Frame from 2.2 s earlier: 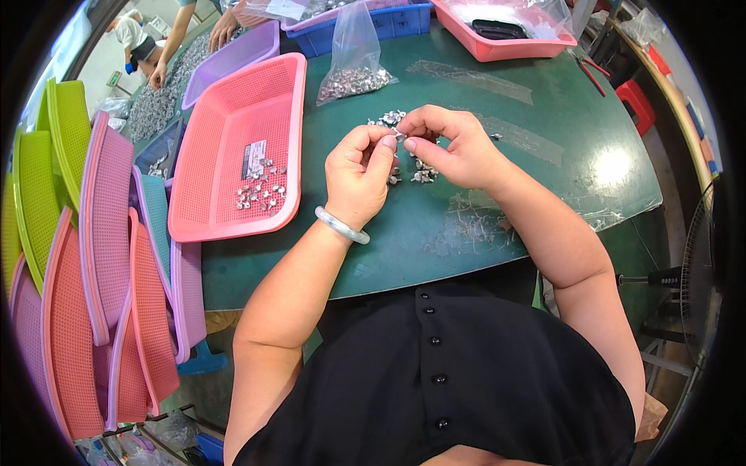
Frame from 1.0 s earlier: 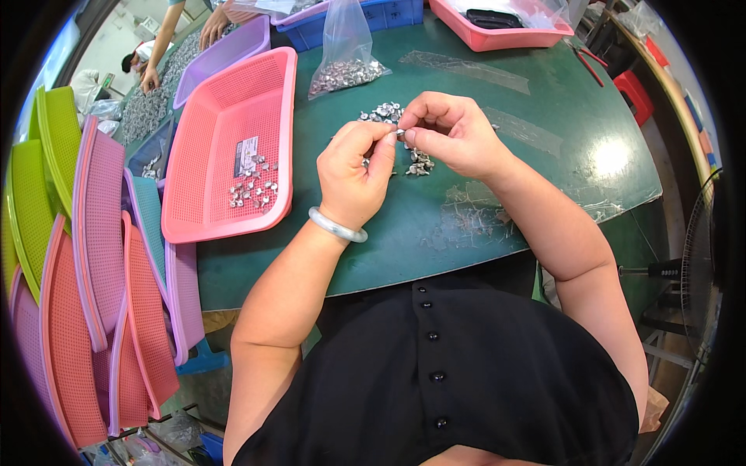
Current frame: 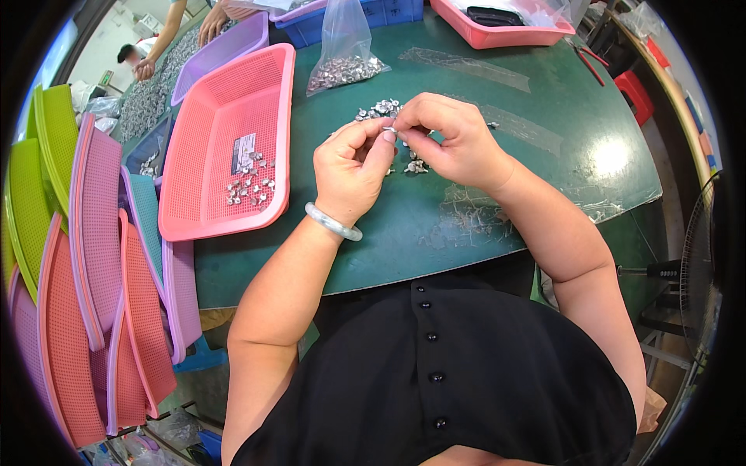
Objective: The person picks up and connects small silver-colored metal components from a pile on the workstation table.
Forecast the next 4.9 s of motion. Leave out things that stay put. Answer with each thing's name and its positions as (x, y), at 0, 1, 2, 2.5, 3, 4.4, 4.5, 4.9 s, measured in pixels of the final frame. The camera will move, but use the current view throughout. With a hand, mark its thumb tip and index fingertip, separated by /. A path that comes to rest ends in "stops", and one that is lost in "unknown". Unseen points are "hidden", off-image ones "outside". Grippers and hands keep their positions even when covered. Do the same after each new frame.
small silver metal component: (389, 129) (398, 129) (397, 132) (398, 133) hidden (491, 118) stops
left hand: (391, 136)/(392, 125) (397, 144)/(392, 140) (399, 144)/(394, 144) (398, 144)/(394, 142) (387, 135)/(384, 133) (388, 128)/(394, 131) (386, 128)/(393, 132) (375, 129)/(384, 139)
right hand: (406, 133)/(408, 127) (407, 125)/(397, 119) (405, 131)/(390, 125) (407, 133)/(392, 126) (471, 103)/(463, 99) (390, 113)/(388, 114) (389, 114)/(388, 115) (402, 121)/(396, 116)

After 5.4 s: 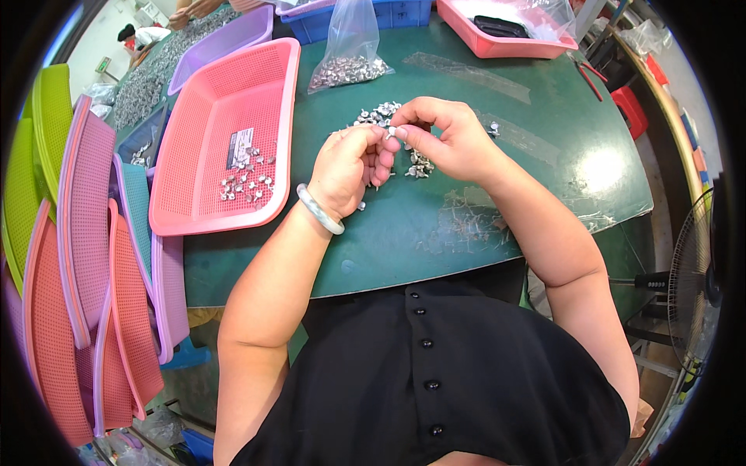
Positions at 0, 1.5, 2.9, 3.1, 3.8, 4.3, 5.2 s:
right hand: (403, 133)/(396, 124) (399, 137)/(390, 127) (414, 147)/(410, 143) (406, 135)/(404, 134) (400, 131)/(397, 134) (402, 134)/(396, 132) (402, 131)/(396, 127)

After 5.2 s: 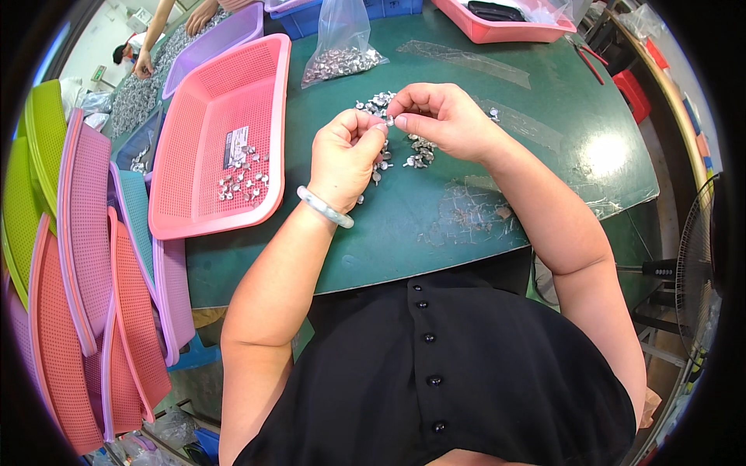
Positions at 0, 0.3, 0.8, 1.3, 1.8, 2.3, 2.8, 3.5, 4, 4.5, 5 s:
handful of silver metal components: hidden hidden hidden (368, 143) (366, 148) (375, 158) (376, 158) (368, 154) stops
left hand: (386, 126)/(384, 125) (386, 128)/(386, 127) (381, 126)/(385, 119) (369, 116)/(374, 120) (369, 121)/(376, 120) (385, 123)/(395, 133) (373, 117)/(391, 138) (376, 122)/(384, 136) (375, 123)/(381, 134) (378, 124)/(381, 128) (370, 116)/(381, 127)
right hand: (399, 122)/(392, 118) (399, 120)/(394, 117) (401, 117)/(395, 112) (406, 119)/(402, 113) (408, 128)/(410, 124) (398, 118)/(397, 121) (403, 120)/(403, 117) (402, 119)/(405, 115) (399, 114)/(398, 114) stops

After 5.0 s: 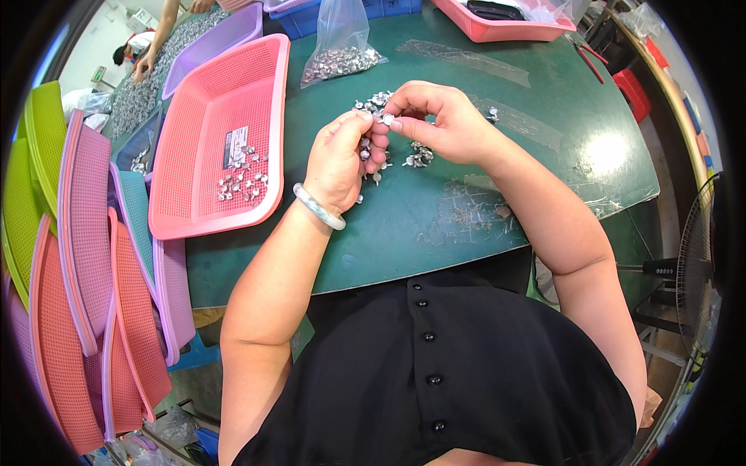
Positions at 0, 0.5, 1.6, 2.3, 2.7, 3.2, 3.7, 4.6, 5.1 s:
right hand: (396, 123)/(391, 117) (408, 105)/(403, 101) (397, 123)/(395, 111) (399, 117)/(395, 117) (398, 127)/(390, 118) (398, 126)/(393, 118) (415, 115)/(410, 108) (412, 121)/(412, 117) (406, 123)/(402, 117)

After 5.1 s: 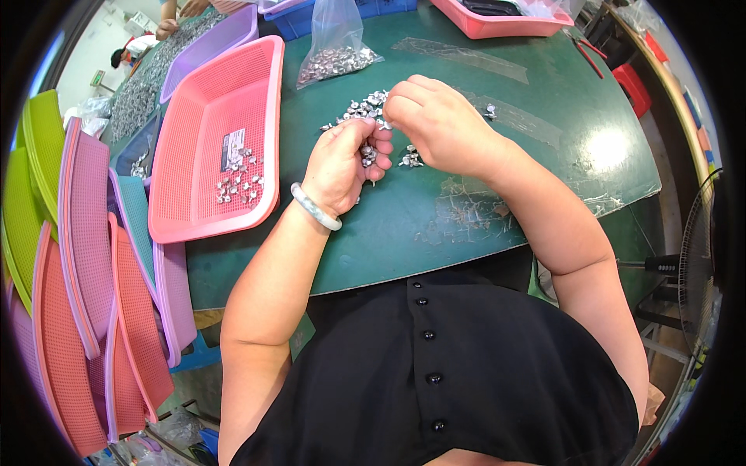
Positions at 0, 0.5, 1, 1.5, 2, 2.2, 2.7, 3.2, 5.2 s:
left hand: (367, 121)/(384, 134) (369, 122)/(383, 135) (373, 127)/(380, 135) (376, 126)/(377, 131) (372, 133)/(373, 132) (373, 134)/(375, 132) (386, 129)/(388, 128) (390, 123)/(393, 130) (382, 122)/(387, 128)
right hand: (402, 122)/(397, 116) (407, 132)/(393, 120) (404, 105)/(399, 100) (412, 105)/(398, 101) (428, 124)/(427, 120) (432, 126)/(425, 122) (410, 124)/(401, 119) (405, 127)/(401, 119) (410, 110)/(408, 109)

